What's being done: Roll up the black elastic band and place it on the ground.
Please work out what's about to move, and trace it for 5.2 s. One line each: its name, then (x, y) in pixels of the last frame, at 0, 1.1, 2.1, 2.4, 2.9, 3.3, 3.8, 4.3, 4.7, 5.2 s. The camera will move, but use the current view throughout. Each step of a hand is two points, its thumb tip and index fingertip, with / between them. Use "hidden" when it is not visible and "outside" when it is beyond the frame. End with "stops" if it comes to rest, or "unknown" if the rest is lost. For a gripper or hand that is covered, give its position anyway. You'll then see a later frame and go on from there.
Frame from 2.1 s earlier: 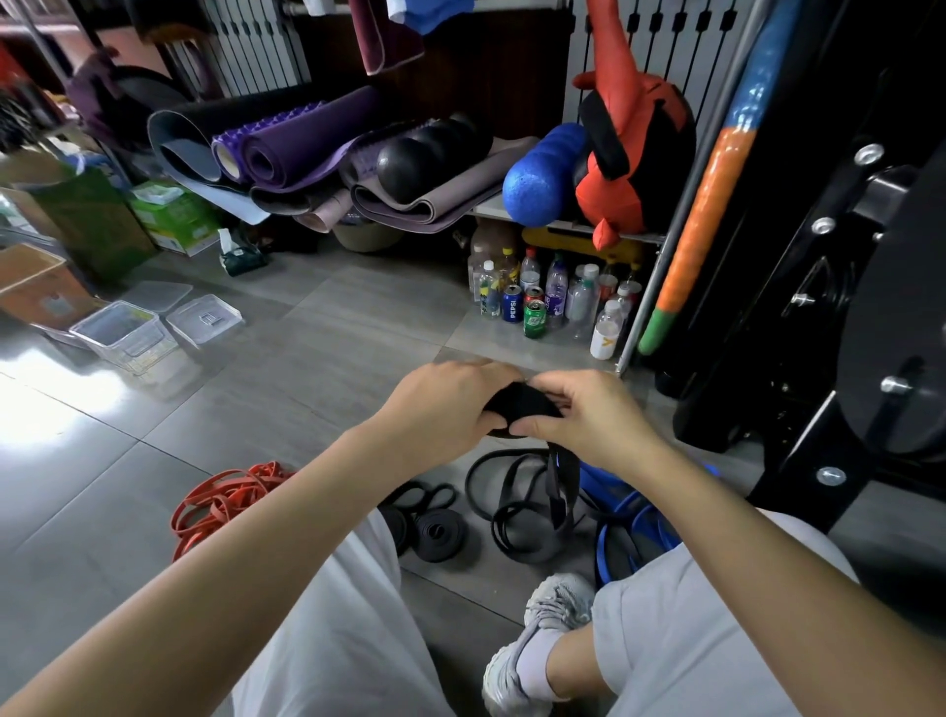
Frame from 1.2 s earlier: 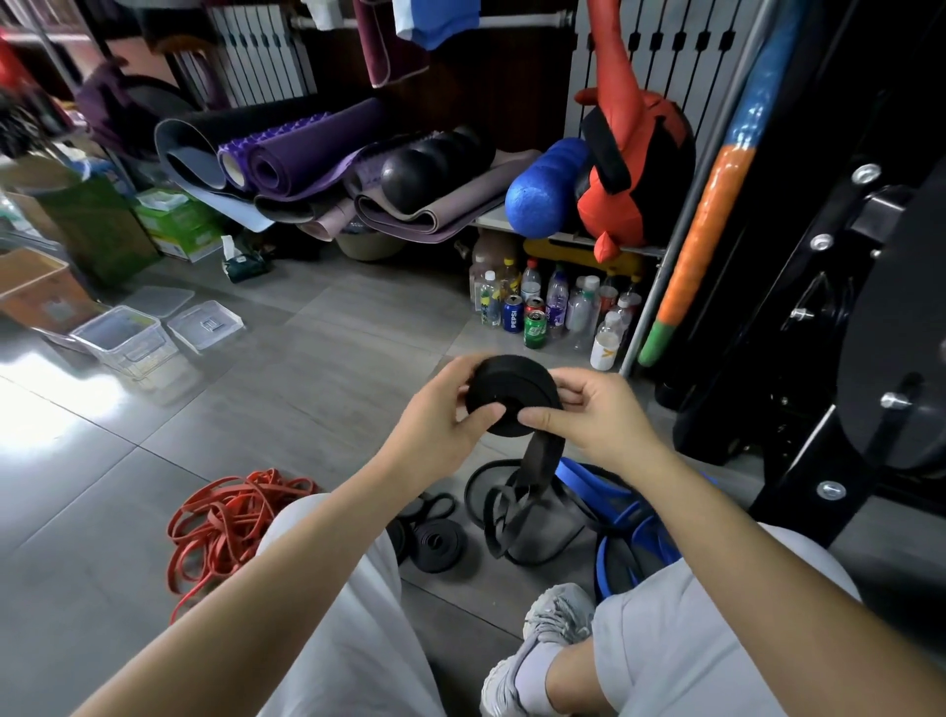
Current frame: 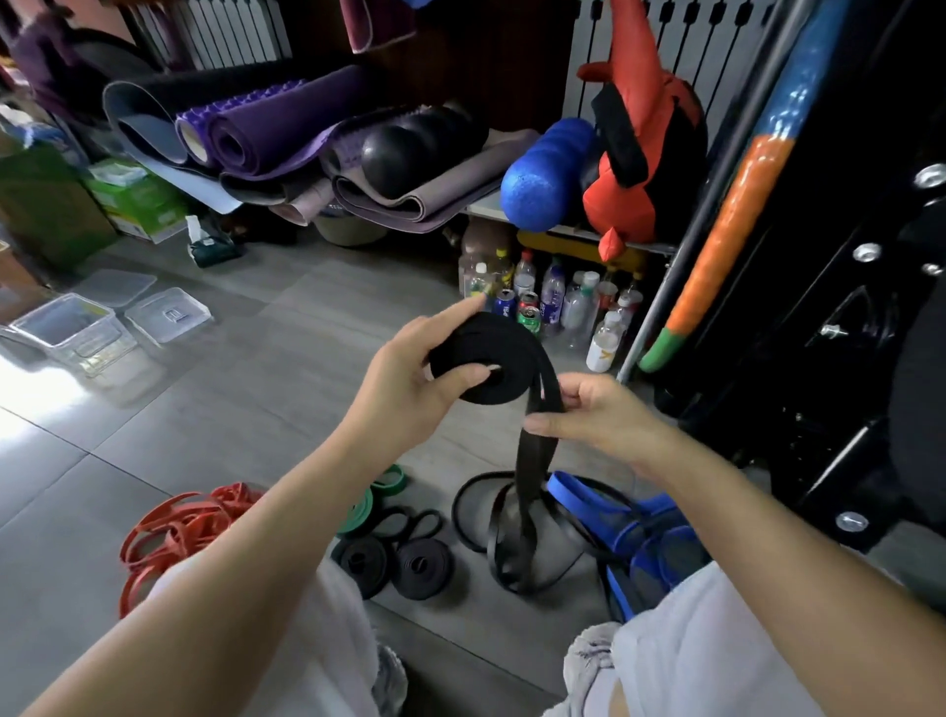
black elastic band: (494, 359) (338, 318) (486, 375) (504, 403) (493, 458) (494, 460) (474, 425) (509, 454) (501, 429) (487, 408)
left hand: (482, 368)/(482, 291) (329, 325)/(303, 264) (472, 381)/(464, 320) (468, 386)/(477, 372) (492, 449)/(496, 412) (501, 477)/(499, 429) (469, 430)/(474, 368) (489, 468)/(515, 393) (474, 432)/(489, 375) (468, 418)/(457, 370)
right hand: (525, 426)/(522, 404) (605, 559)/(612, 549) (513, 405)/(506, 374) (532, 434)/(521, 399) (502, 483)/(492, 447) (497, 484)/(490, 453) (506, 468)/(505, 422) (506, 470)/(504, 432) (512, 456)/(514, 423) (517, 446)/(514, 411)

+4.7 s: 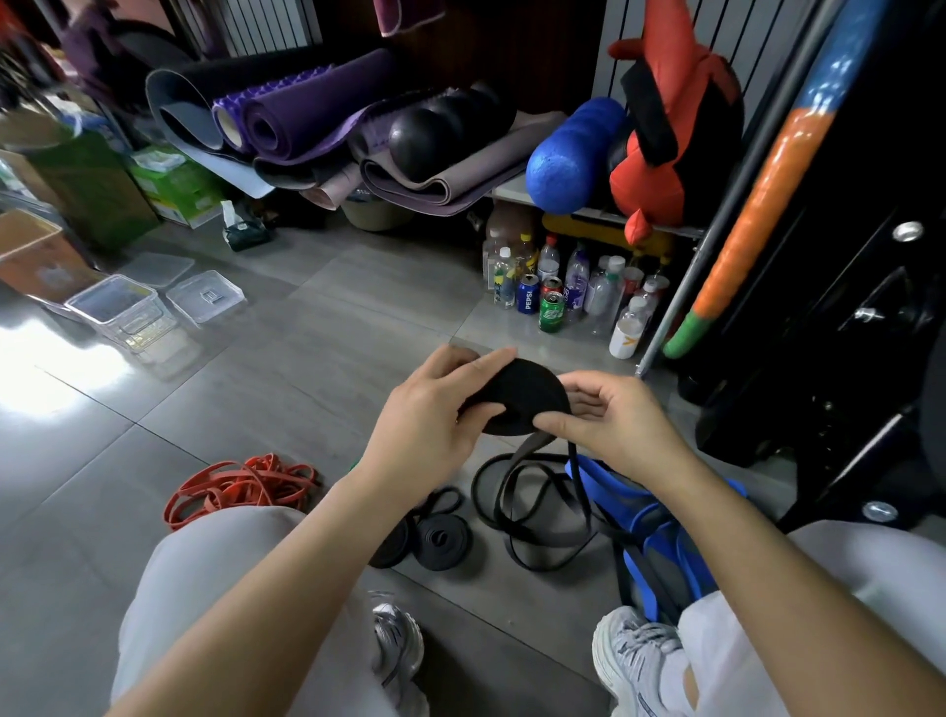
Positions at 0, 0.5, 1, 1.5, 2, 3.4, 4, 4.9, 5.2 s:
black elastic band: (520, 396) (508, 376) (520, 450) (517, 399) (523, 409) (517, 391) (521, 427) (526, 416) (501, 366)
left hand: (495, 398)/(509, 343) (488, 385)/(479, 339) (508, 460)/(522, 403) (498, 405)/(501, 362) (510, 434)/(493, 325) (498, 374)/(494, 344) (508, 388)/(507, 387) (508, 417)/(522, 363) (485, 371)/(472, 324)
right hand: (530, 423)/(533, 390) (535, 414)/(533, 379) (532, 455)/(519, 433) (545, 445)/(536, 409) (544, 430)/(541, 397) (555, 398)/(557, 353) (555, 425)/(549, 379) (546, 413)/(570, 384) (553, 403)/(564, 359)

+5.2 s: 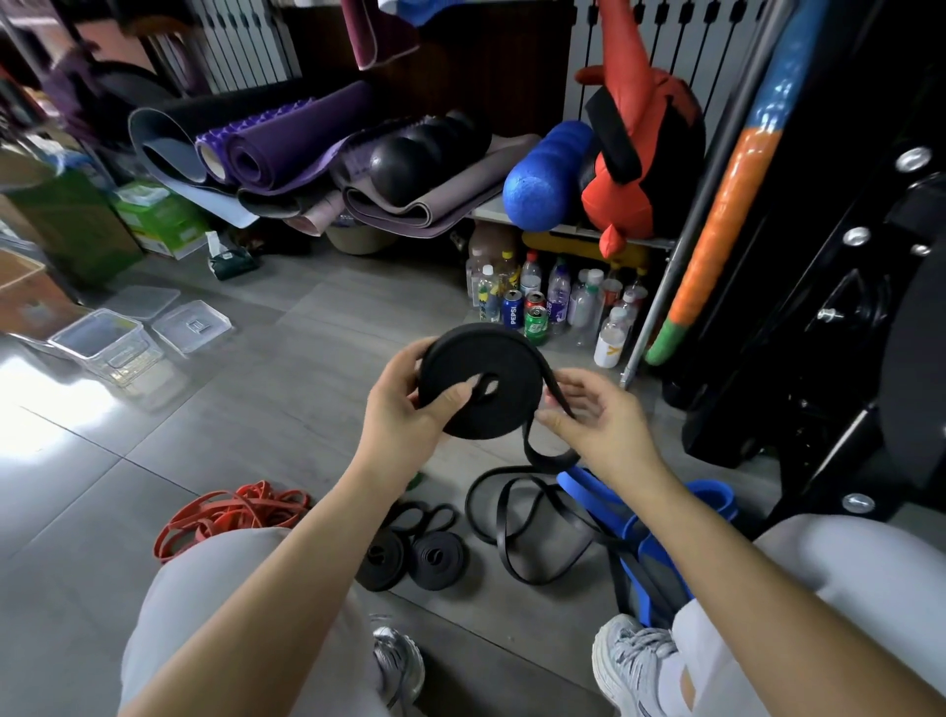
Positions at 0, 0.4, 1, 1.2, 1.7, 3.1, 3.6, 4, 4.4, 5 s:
black elastic band: (482, 381) (479, 380) (477, 389) (461, 395) (429, 403) (493, 529) (490, 547) (489, 543) (490, 547) (493, 550)
left hand: (467, 387)/(452, 343) (467, 385)/(445, 358) (473, 406)/(456, 374) (451, 408)/(444, 387) (435, 414)/(435, 410) (458, 542)/(453, 547) (475, 581)/(481, 547) (471, 572)/(479, 545) (459, 579)/(481, 548) (465, 572)/(482, 545)
right hand: (534, 414)/(542, 372) (514, 399)/(507, 376) (487, 383)/(516, 370) (469, 385)/(499, 372) (434, 400)/(454, 395) (491, 523)/(499, 509) (486, 539)/(485, 518) (502, 508)/(501, 496) (516, 520)/(505, 505) (522, 528)/(518, 524)

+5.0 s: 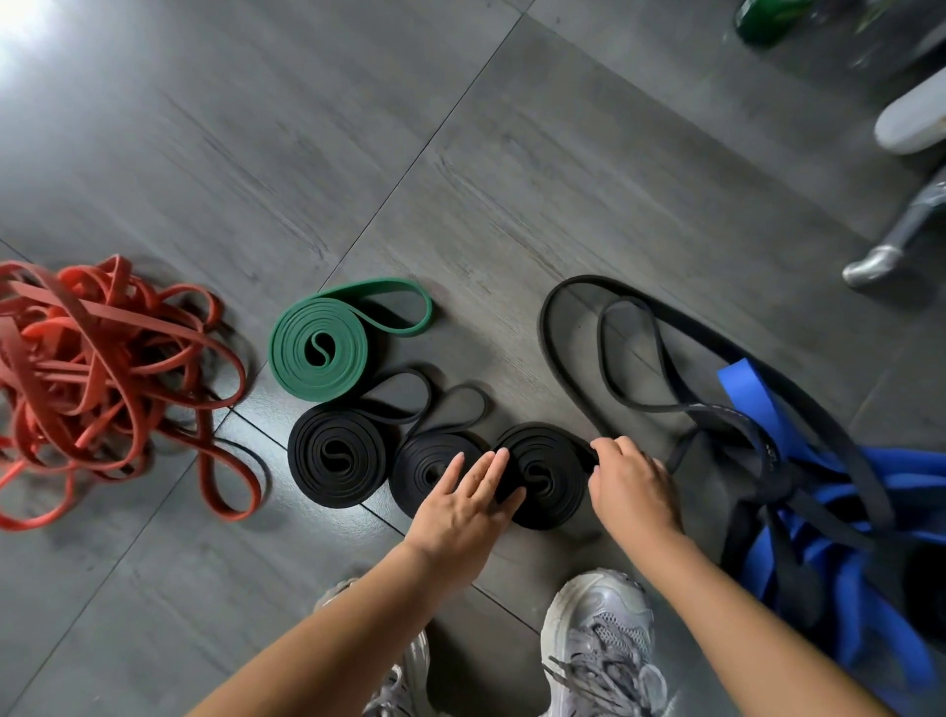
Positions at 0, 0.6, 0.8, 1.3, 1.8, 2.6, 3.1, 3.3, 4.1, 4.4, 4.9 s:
black elastic band with white logo: (695, 392) (695, 392) (695, 392) (695, 392) (695, 392) (695, 392) (695, 392) (695, 392) (826, 529) hidden hidden
left hand: (488, 520)/(526, 474) (479, 522)/(517, 472) (426, 582)/(459, 503) (445, 543)/(477, 476) (463, 525)/(480, 456) (478, 494)/(480, 448) (483, 489)/(494, 436) (489, 488)/(489, 432) (525, 491)/(530, 414) (872, 606)/(895, 494) unknown
right hand: (603, 460)/(595, 442) (541, 480)/(584, 455) (544, 476)/(580, 452) (544, 475)/(560, 436) (545, 477)/(574, 404) (554, 475)/(559, 446) (555, 483)/(550, 452) (539, 467)/(537, 431) (658, 462)/(664, 464) outside unknown

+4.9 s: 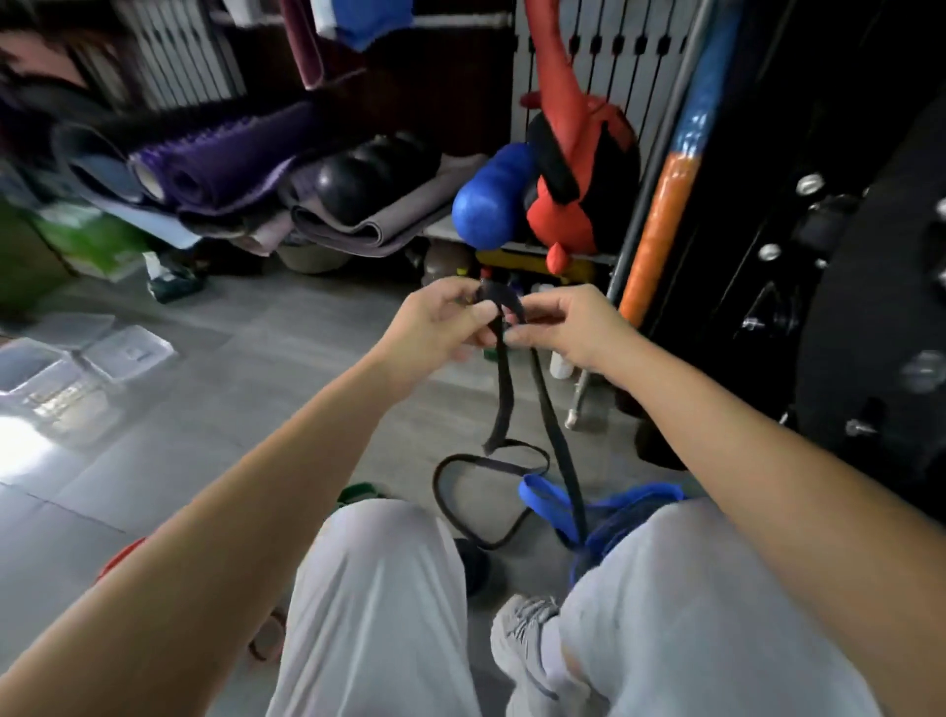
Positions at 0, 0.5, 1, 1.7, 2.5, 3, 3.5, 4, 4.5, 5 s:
black elastic band with white logo: (504, 310) (516, 372) (499, 425) (492, 384) (485, 374) (494, 437) (495, 415) (485, 402) (493, 433) (490, 378)
left hand: (492, 306)/(497, 299) (475, 363)/(482, 359) (486, 438)/(482, 421) (474, 390)/(483, 371) (463, 372)/(467, 359) (489, 444)/(482, 428) (485, 434)/(485, 409) (480, 413)/(482, 384) (480, 437)/(482, 421) (466, 381)/(475, 364)
right hand: (501, 341)/(497, 320) (524, 401)/(524, 384) (501, 434)/(489, 420) (502, 413)/(496, 379) (494, 395)/(486, 366) (486, 449)/(479, 431) (496, 416)/(493, 392) (488, 426)/(484, 393) (484, 446)/(481, 434) (496, 411)/(495, 385)

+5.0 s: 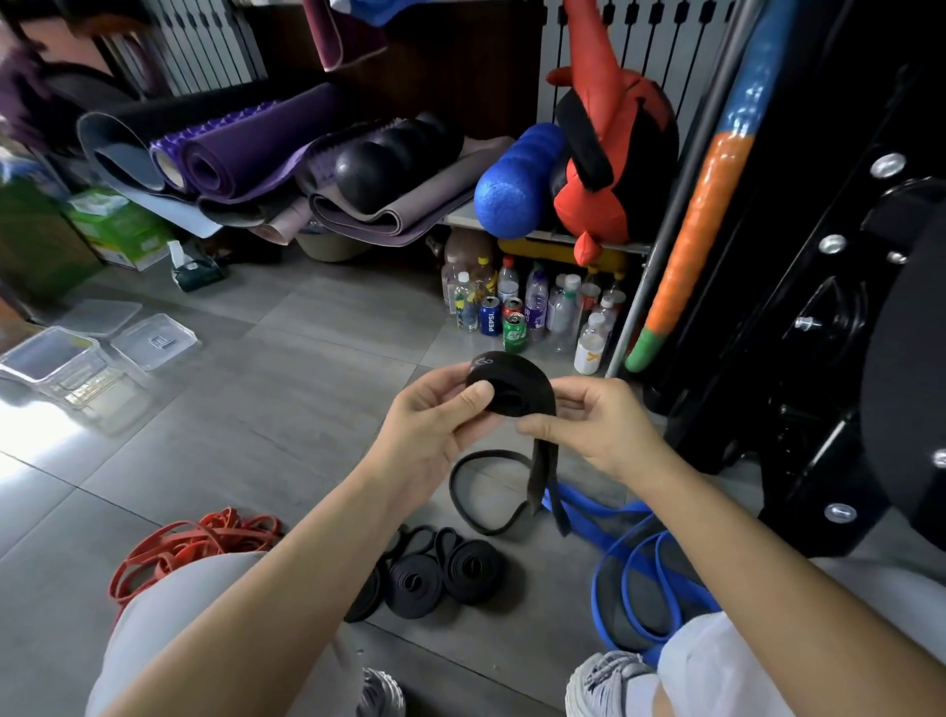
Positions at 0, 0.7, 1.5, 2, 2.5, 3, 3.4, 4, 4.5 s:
black elastic band with white logo: (511, 386) (517, 448) (513, 398) (511, 414) (510, 390) (511, 422) (492, 372) (514, 432) (510, 416)
left hand: (485, 392)/(495, 372) (506, 451)/(508, 426) (501, 414)/(488, 375) (501, 418)/(505, 389) (501, 407)/(498, 385) (498, 420)/(503, 393) (468, 381)/(479, 357) (508, 444)/(514, 393) (499, 415)/(501, 386)
right hand: (518, 427)/(517, 397) (522, 464)/(533, 464) (515, 420)/(510, 399) (515, 439)/(515, 411) (520, 417)/(516, 384) (512, 442)/(510, 404) (519, 410)/(520, 378) (517, 442)/(513, 430) (515, 449)/(512, 408)

